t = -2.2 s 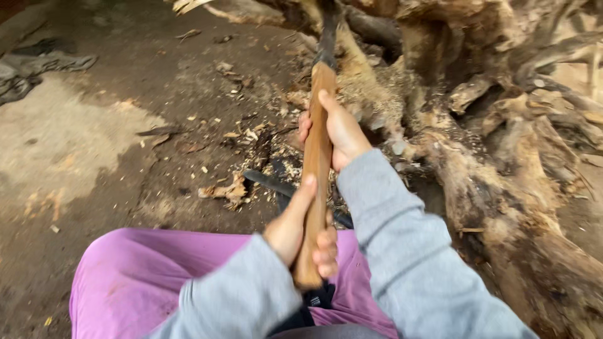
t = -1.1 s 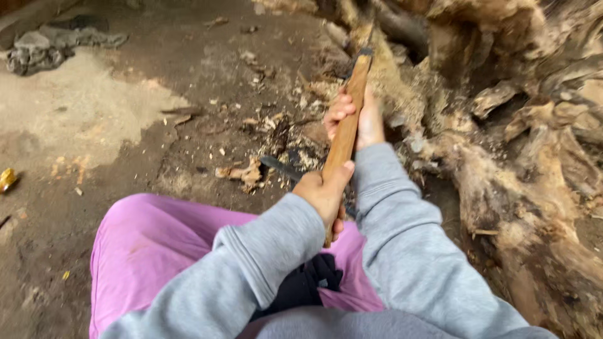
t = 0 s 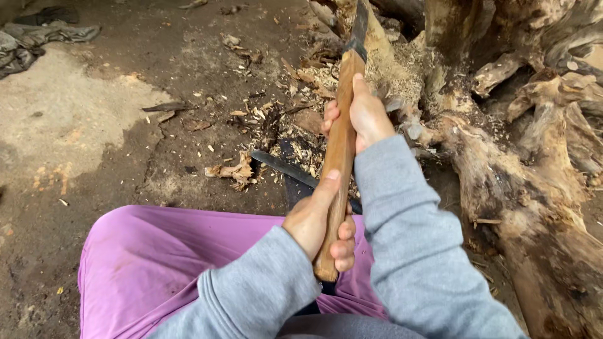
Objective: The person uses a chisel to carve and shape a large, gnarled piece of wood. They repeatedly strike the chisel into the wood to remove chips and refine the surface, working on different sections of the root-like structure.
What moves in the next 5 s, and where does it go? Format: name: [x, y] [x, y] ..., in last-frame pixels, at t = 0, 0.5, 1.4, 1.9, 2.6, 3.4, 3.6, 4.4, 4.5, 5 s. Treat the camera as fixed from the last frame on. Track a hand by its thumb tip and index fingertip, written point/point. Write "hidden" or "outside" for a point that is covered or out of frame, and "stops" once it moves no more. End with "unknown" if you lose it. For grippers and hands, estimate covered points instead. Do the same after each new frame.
long wooden-handled chisel: [342, 141] [342, 124] [310, 127] [345, 141] [359, 152] [376, 134] [373, 156] [379, 157] [383, 163] [372, 162]
left hand: [328, 171]/[344, 209] [339, 151]/[344, 190] [299, 152]/[309, 184] [344, 157]/[358, 204] [363, 188]/[370, 223] [390, 156]/[382, 196] [367, 166]/[374, 200] [378, 172]/[401, 200] [385, 181]/[410, 211] [363, 180]/[390, 208]
right hand: [361, 72]/[340, 86] [363, 55]/[339, 76] [340, 62]/[316, 78] [361, 57]/[339, 78] [371, 71]/[347, 92] [400, 62]/[366, 67] [387, 96]/[367, 100] [367, 93]/[351, 109] [372, 100]/[352, 110] [362, 99]/[350, 114]

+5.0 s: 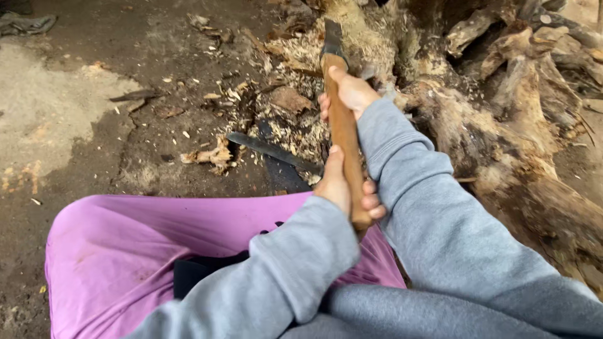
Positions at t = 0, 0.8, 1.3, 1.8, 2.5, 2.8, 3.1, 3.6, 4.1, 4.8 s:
long wooden-handled chisel: [343, 127] [340, 200] [357, 239] [329, 322] [428, 127] [443, 26] [454, 13] outside outside outside
left hand: [333, 144]/[363, 171] [338, 265]/[311, 256] [308, 198]/[289, 189] [324, 231]/[302, 220] [487, 297]/[507, 316] [536, 71]/[549, 160] [553, 26]/[554, 128] outside/[563, 104] outside outside/[594, 11]
right hand: [329, 62]/[319, 80] [320, 166]/[319, 170] [323, 206]/[315, 195] [311, 276]/[308, 277] [405, 76]/[399, 42] outside outside outside outside outside

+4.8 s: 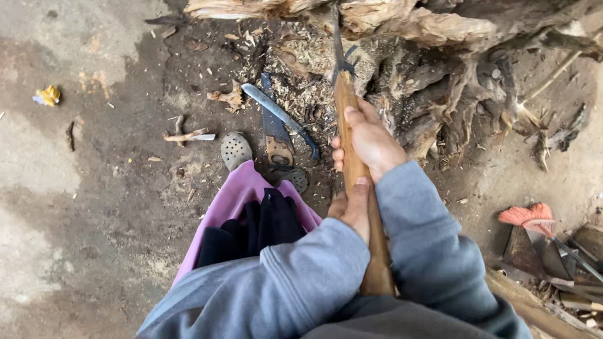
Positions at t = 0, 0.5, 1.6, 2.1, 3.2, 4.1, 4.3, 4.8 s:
long wooden-handled chisel: [354, 155] [349, 146] [339, 130] [341, 129] [336, 143] [334, 150] stops
left hand: [355, 180]/[365, 198] [350, 164]/[364, 187] [329, 128]/[350, 156] [341, 132]/[365, 163] [337, 155]/[357, 187] [322, 154]/[349, 190] stops
right hand: [351, 110]/[345, 103] [348, 100]/[344, 87] [329, 74]/[328, 76] [332, 79]/[332, 81] [329, 90]/[323, 93] [326, 91]/[350, 69] [329, 101]/[347, 83] [328, 95]/[349, 74]

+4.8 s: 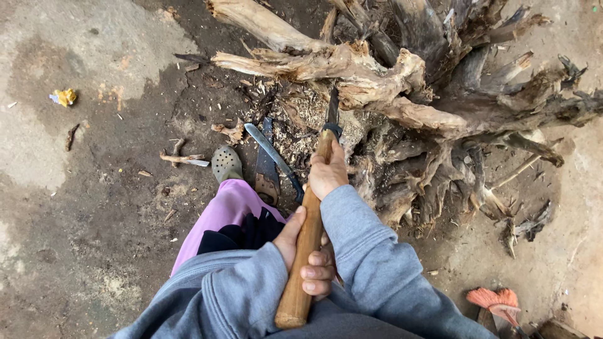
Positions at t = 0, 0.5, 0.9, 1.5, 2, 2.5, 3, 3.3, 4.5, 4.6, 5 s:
long wooden-handled chisel: [313, 202] [342, 193] [326, 185] [322, 199] [346, 191] [345, 187] [338, 190] [324, 201] [333, 183] [327, 180] [327, 177]
left hand: [302, 206]/[321, 241] [339, 193]/[359, 229] [315, 195]/[332, 227] [309, 206]/[331, 240] [351, 210]/[354, 228] [345, 205]/[355, 231] [345, 208]/[343, 231] [341, 230]/[315, 229] [341, 203]/[339, 222] [330, 195]/[331, 218] [328, 193]/[333, 216]
right hand: [317, 153]/[337, 139] [337, 144]/[337, 135] [324, 142]/[335, 132] [323, 156]/[341, 142] [344, 144]/[322, 152] [344, 143]/[333, 149] [341, 144]/[326, 149] [329, 160]/[317, 173] [337, 136]/[324, 149] [336, 138]/[322, 150] [329, 132]/[316, 143]

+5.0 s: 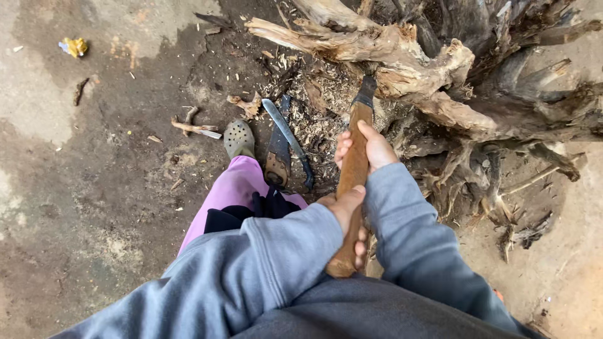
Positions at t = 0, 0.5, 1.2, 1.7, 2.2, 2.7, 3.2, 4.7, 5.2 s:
long wooden-handled chisel: [355, 168] [352, 174] [352, 163] [352, 178] [330, 188] [344, 173] [346, 167] [354, 176] [356, 177]
left hand: [358, 186]/[359, 209] [359, 198]/[350, 215] [358, 179]/[356, 208] [354, 205]/[346, 223] [321, 207]/[335, 239] [349, 175]/[359, 210] [350, 182]/[349, 206] [361, 213]/[342, 225] [371, 212]/[357, 222]
right hand: [360, 121]/[346, 130] [365, 120]/[346, 124] [361, 119]/[347, 126] [362, 129]/[344, 134] [346, 136]/[334, 140] [355, 121]/[341, 132] [359, 120]/[344, 131] [371, 126]/[348, 132] [367, 129]/[347, 137]

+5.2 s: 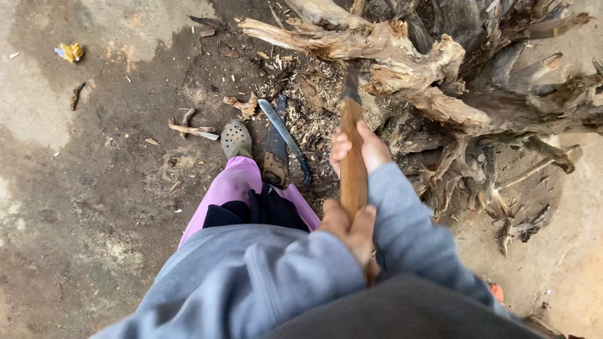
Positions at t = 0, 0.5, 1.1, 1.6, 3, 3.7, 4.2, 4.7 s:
long wooden-handled chisel: [353, 169] [360, 170] [358, 167] [347, 170] [379, 160] [358, 169] [342, 160] [314, 168]
left hand: [369, 202]/[355, 214] [367, 190]/[371, 209] [366, 189]/[363, 207] [354, 174]/[364, 200] [393, 154]/[399, 176] [358, 173]/[371, 198] [345, 165]/[351, 195] [308, 186]/[301, 210]
right hand: [363, 123]/[344, 132] [370, 126]/[349, 134] [370, 123]/[349, 128] [356, 113]/[340, 127] [378, 111]/[358, 113] [363, 122]/[348, 128] [356, 115]/[340, 124] [345, 128]/[323, 136]

